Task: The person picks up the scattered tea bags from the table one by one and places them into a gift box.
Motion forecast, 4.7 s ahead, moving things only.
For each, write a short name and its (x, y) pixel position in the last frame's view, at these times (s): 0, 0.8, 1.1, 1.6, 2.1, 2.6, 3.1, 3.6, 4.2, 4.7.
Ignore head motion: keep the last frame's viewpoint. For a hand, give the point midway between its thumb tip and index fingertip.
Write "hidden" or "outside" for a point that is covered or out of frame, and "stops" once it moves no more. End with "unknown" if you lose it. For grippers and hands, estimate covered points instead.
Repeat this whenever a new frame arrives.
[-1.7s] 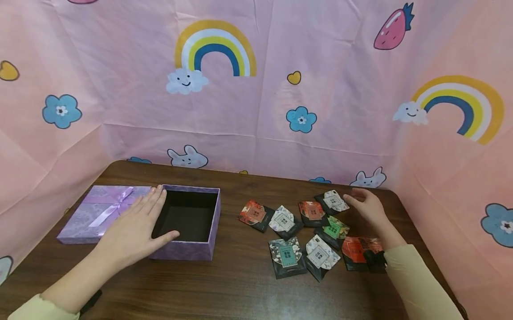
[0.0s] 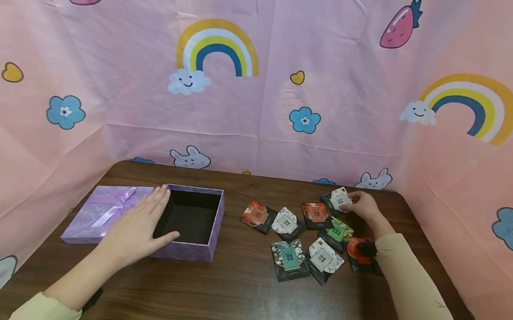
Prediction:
white and black tea bag: (337, 200) (330, 187) (318, 182) (286, 176) (252, 178) (207, 191) (190, 215) (187, 225) (189, 224) (196, 234)
right hand: (336, 202) (330, 182) (317, 174) (286, 167) (252, 167) (209, 177) (187, 201) (181, 214) (183, 215) (185, 205)

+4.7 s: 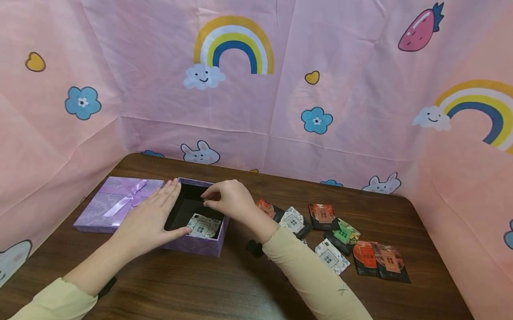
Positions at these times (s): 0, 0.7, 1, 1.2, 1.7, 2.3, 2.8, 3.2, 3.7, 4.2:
red and black tea bag: (269, 211) (269, 211) (269, 211) (269, 211) (275, 212) (275, 215) (277, 210) (274, 201) (273, 189) (266, 175)
right hand: (195, 200) (241, 186) (248, 194) (252, 198) (254, 204) (253, 205) (257, 195) (259, 186) (263, 175) (261, 160)

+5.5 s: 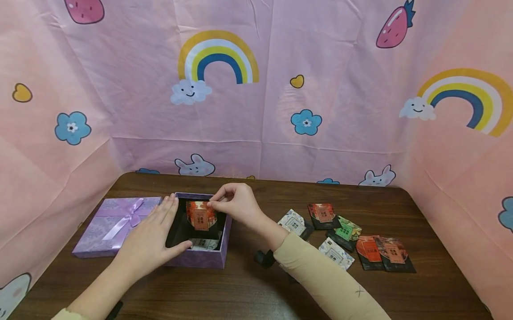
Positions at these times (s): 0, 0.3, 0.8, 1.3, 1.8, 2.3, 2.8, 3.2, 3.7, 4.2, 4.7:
red and black tea bag: (202, 219) (200, 231) (200, 235) (201, 236) (209, 238) stops
right hand: (202, 204) (196, 218) (197, 222) (200, 224) (202, 218) (232, 199) (266, 196) (280, 202) (284, 211) (282, 216) (280, 220)

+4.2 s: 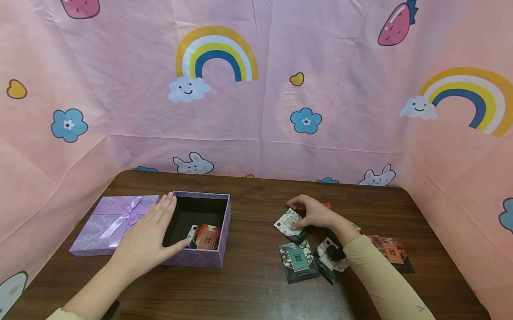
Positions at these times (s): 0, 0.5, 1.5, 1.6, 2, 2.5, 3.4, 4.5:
white and black tea bag: (291, 225) (290, 226) (288, 210) (285, 205) (269, 191) (240, 184) (202, 217) (200, 235)
right hand: (281, 215) (279, 219) (284, 195) (283, 191) (271, 178) (247, 171) (207, 202) (202, 222)

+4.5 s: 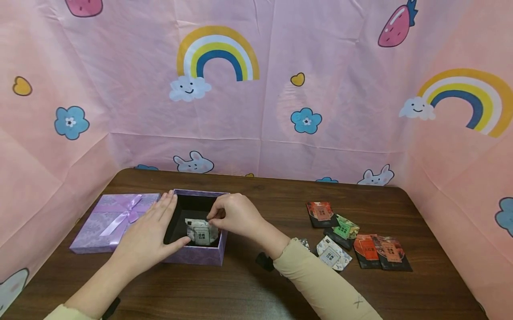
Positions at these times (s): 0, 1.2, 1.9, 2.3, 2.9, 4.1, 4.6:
teal and black tea bag: (298, 260) (298, 260) (298, 260) (298, 260) (297, 259) (290, 247) (278, 228)
right hand: (203, 220) (262, 210) (284, 228) (288, 238) (289, 248) (283, 238) (273, 215)

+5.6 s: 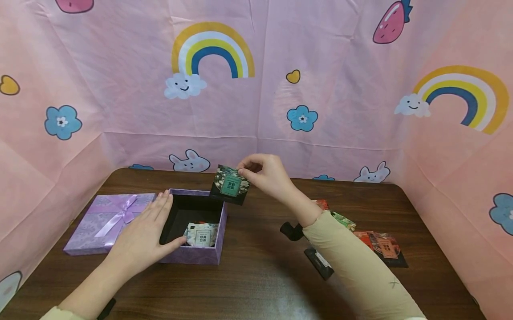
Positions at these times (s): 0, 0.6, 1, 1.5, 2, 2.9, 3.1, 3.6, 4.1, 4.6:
teal and black tea bag: (230, 185) (199, 200) (195, 220) (198, 229) (199, 235) (203, 233) stops
right hand: (230, 171) (198, 184) (193, 205) (195, 216) (195, 220) (199, 211) (209, 202) (239, 193) (270, 188) (298, 190)

